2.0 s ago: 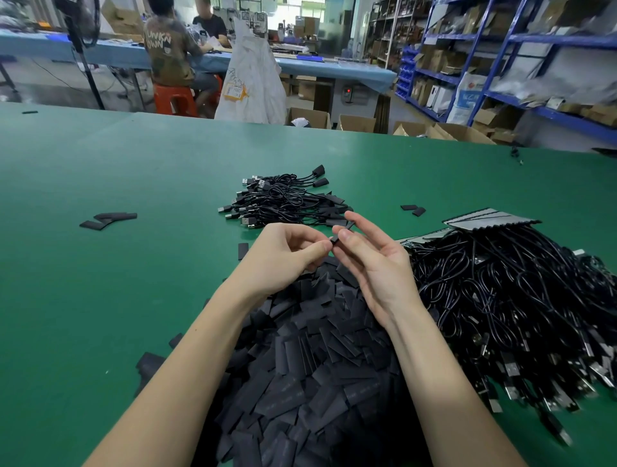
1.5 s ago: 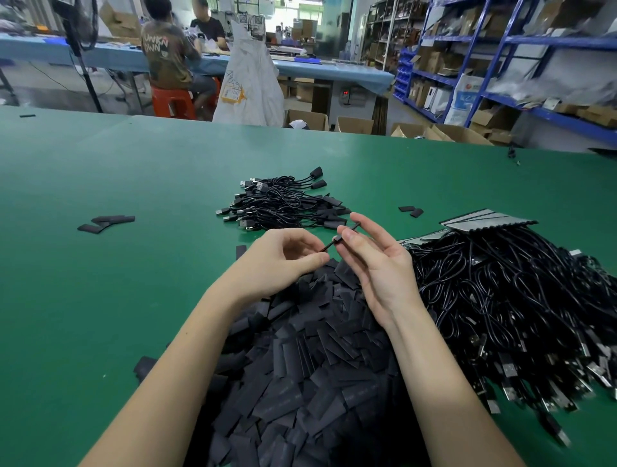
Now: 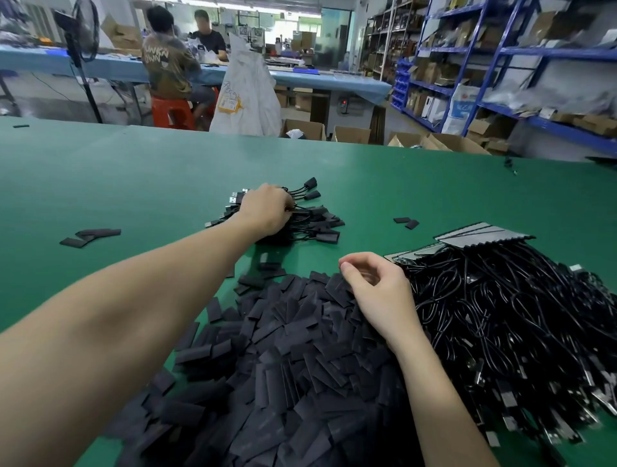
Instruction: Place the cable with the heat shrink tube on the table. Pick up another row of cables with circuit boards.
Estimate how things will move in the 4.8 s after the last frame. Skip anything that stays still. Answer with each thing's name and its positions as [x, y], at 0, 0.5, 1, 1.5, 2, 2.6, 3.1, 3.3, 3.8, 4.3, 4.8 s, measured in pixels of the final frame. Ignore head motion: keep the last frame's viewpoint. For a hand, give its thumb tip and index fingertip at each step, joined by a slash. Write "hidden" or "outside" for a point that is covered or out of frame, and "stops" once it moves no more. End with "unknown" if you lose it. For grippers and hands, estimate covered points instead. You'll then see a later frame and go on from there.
circuit board strip with cables: [484, 237] [484, 237] [484, 237] [486, 242] [505, 227] [473, 206] [438, 153] [403, 167] [395, 173] [348, 97] [266, 109]
left hand: [289, 208]/[292, 205] [358, 218]/[355, 227] [462, 236]/[445, 239] [460, 234]/[457, 239] [456, 231]/[455, 231] [425, 206]/[427, 210] [364, 148]/[405, 170] [327, 147]/[394, 163] [380, 175]/[376, 183] [333, 107]/[355, 113] [256, 114]/[266, 118]
right hand: [344, 265]/[339, 264] [371, 250]/[367, 252] [454, 256]/[475, 237] [464, 248]/[485, 229] [450, 246]/[528, 194] [464, 235]/[496, 193] [408, 190]/[452, 162] [378, 203]/[424, 174] [484, 197]/[490, 190] [453, 234]/[463, 231] [389, 236]/[392, 229]

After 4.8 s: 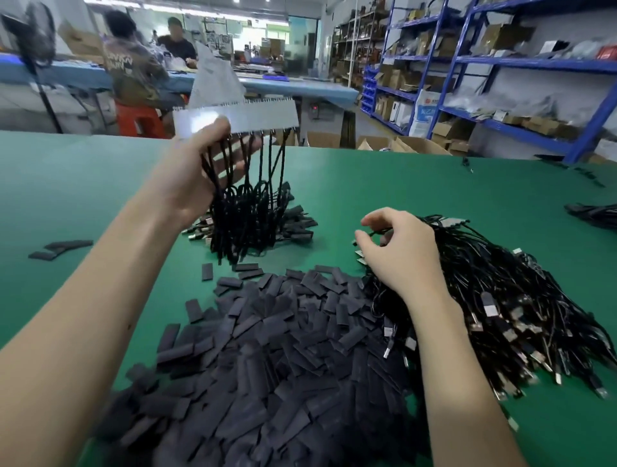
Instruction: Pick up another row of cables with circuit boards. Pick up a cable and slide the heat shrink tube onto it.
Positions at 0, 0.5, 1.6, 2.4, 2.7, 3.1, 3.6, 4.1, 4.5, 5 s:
circuit board strip with cables: [237, 119] [259, 193] [222, 139] [223, 209] [214, 216] [193, 216] [233, 221] [188, 235] [116, 284] [116, 284]
black USB cable with circuit board: hidden hidden hidden hidden hidden hidden hidden [282, 221] [283, 248] [294, 225]
left hand: [228, 123]/[237, 127] [260, 198]/[258, 189] [217, 128]/[216, 123] [227, 199]/[229, 201] [210, 182]/[185, 172] [244, 186]/[233, 216] [268, 215]/[269, 219] [215, 210]/[216, 212] [270, 230]/[274, 230] [309, 217]/[302, 202]
right hand: [357, 231]/[359, 225] [281, 229]/[293, 213] [242, 117]/[233, 131] [268, 209]/[276, 205] [257, 220]/[269, 216] [251, 221]/[259, 213] [271, 224]/[274, 218] [311, 190]/[315, 183] [305, 186]/[310, 182] [312, 175]/[317, 174]

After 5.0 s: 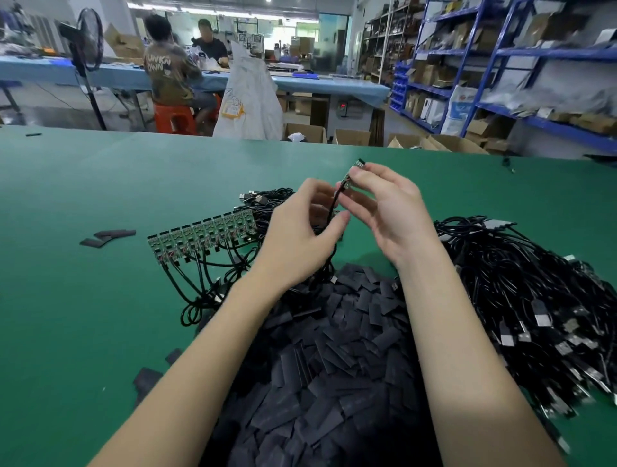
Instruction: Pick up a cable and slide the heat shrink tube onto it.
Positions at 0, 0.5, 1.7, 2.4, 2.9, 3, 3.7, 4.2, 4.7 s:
black USB cable with circuit board: [330, 221] [319, 257] [306, 255] [309, 264] [303, 264] [300, 266] [301, 265] [302, 268] [308, 268]
black heat shrink tube: hidden hidden [343, 253] [341, 221] [355, 215] [361, 214] [372, 205] [372, 214] [361, 214]
left hand: [345, 214]/[339, 199] [333, 213]/[333, 216] [320, 219]/[321, 218] [331, 220]/[331, 224] [327, 218]/[329, 217] [326, 218]/[329, 219] [335, 226]/[330, 230] [337, 235]/[333, 235] [341, 231]/[337, 232]
right hand: [349, 171]/[355, 171] [343, 200]/[338, 213] [348, 246]/[346, 249] [335, 217]/[341, 218] [348, 220]/[348, 213] [360, 217]/[357, 208] [369, 211]/[370, 202] [369, 216]/[366, 208] [358, 219]/[356, 209]

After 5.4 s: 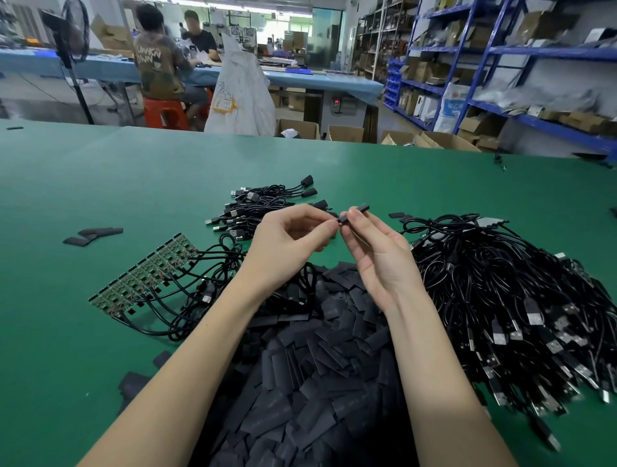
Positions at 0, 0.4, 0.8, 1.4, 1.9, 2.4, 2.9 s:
black USB cable with circuit board: [307, 271] [305, 270] [298, 272] [297, 276] [297, 281] [295, 283] [293, 284]
right hand: [348, 215]/[348, 212] [343, 217]/[342, 212] [342, 211]/[351, 191] [344, 212]/[354, 195] [352, 214]/[349, 205] [356, 213]/[355, 206] [354, 208]/[357, 190]

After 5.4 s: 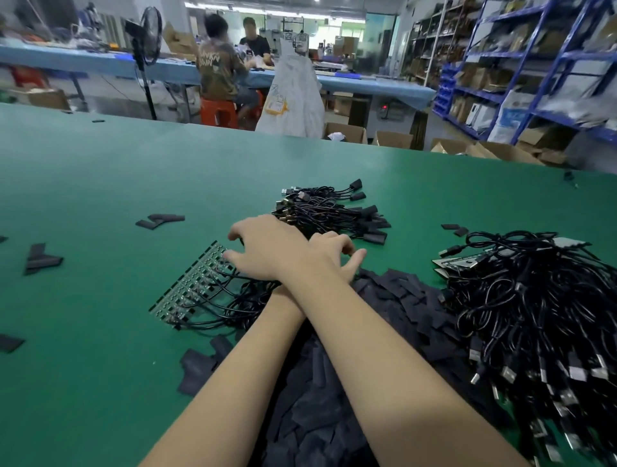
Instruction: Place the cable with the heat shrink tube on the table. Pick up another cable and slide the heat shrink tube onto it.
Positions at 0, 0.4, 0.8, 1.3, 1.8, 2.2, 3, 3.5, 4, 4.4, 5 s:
circuit board strip with cables: [195, 285] [197, 261] [262, 200] [308, 218] [302, 237] [297, 238] [235, 253] stops
black USB cable with circuit board: hidden hidden hidden hidden [342, 267] [340, 265] [367, 268] [337, 269] [348, 274] [353, 275] [353, 278]
black heat shrink tube: hidden hidden hidden hidden hidden hidden hidden hidden [375, 271] [387, 243] [407, 233]
right hand: [222, 250]/[230, 236] [234, 246]/[241, 243] [300, 204]/[309, 199] [327, 233]/[333, 231] [330, 241]/[335, 239] [338, 237]/[342, 236] [369, 226]/[377, 223] [385, 278]/[386, 280] [376, 272]/[382, 271] [385, 245]/[382, 237] [411, 234]/[409, 224]

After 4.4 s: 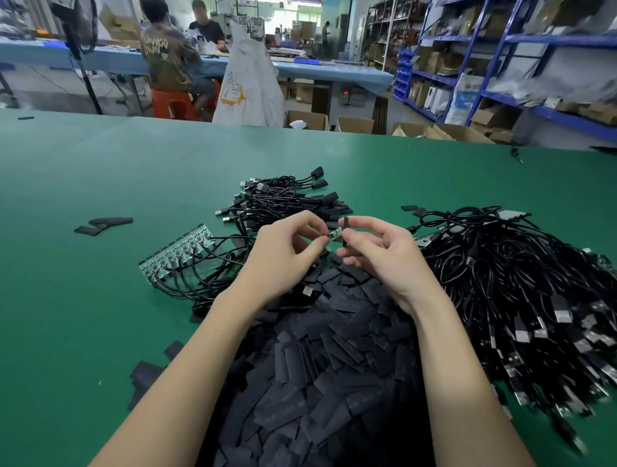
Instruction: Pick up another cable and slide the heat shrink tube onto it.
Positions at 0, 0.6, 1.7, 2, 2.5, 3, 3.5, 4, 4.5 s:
black heat shrink tube: [345, 230] [362, 218] [364, 217] [364, 217] [361, 221] [355, 224] [355, 221] stops
left hand: [326, 240]/[325, 238] [333, 244]/[335, 240] [334, 244]/[337, 240] [334, 244]/[337, 240] [335, 243]/[339, 238] [339, 244]/[334, 237] [339, 239]/[339, 231] stops
right hand: [343, 232]/[340, 224] [366, 219]/[364, 209] [364, 222]/[362, 211] [364, 222]/[362, 213] [364, 223]/[358, 216] [354, 225]/[361, 207] [351, 221]/[357, 206] stops

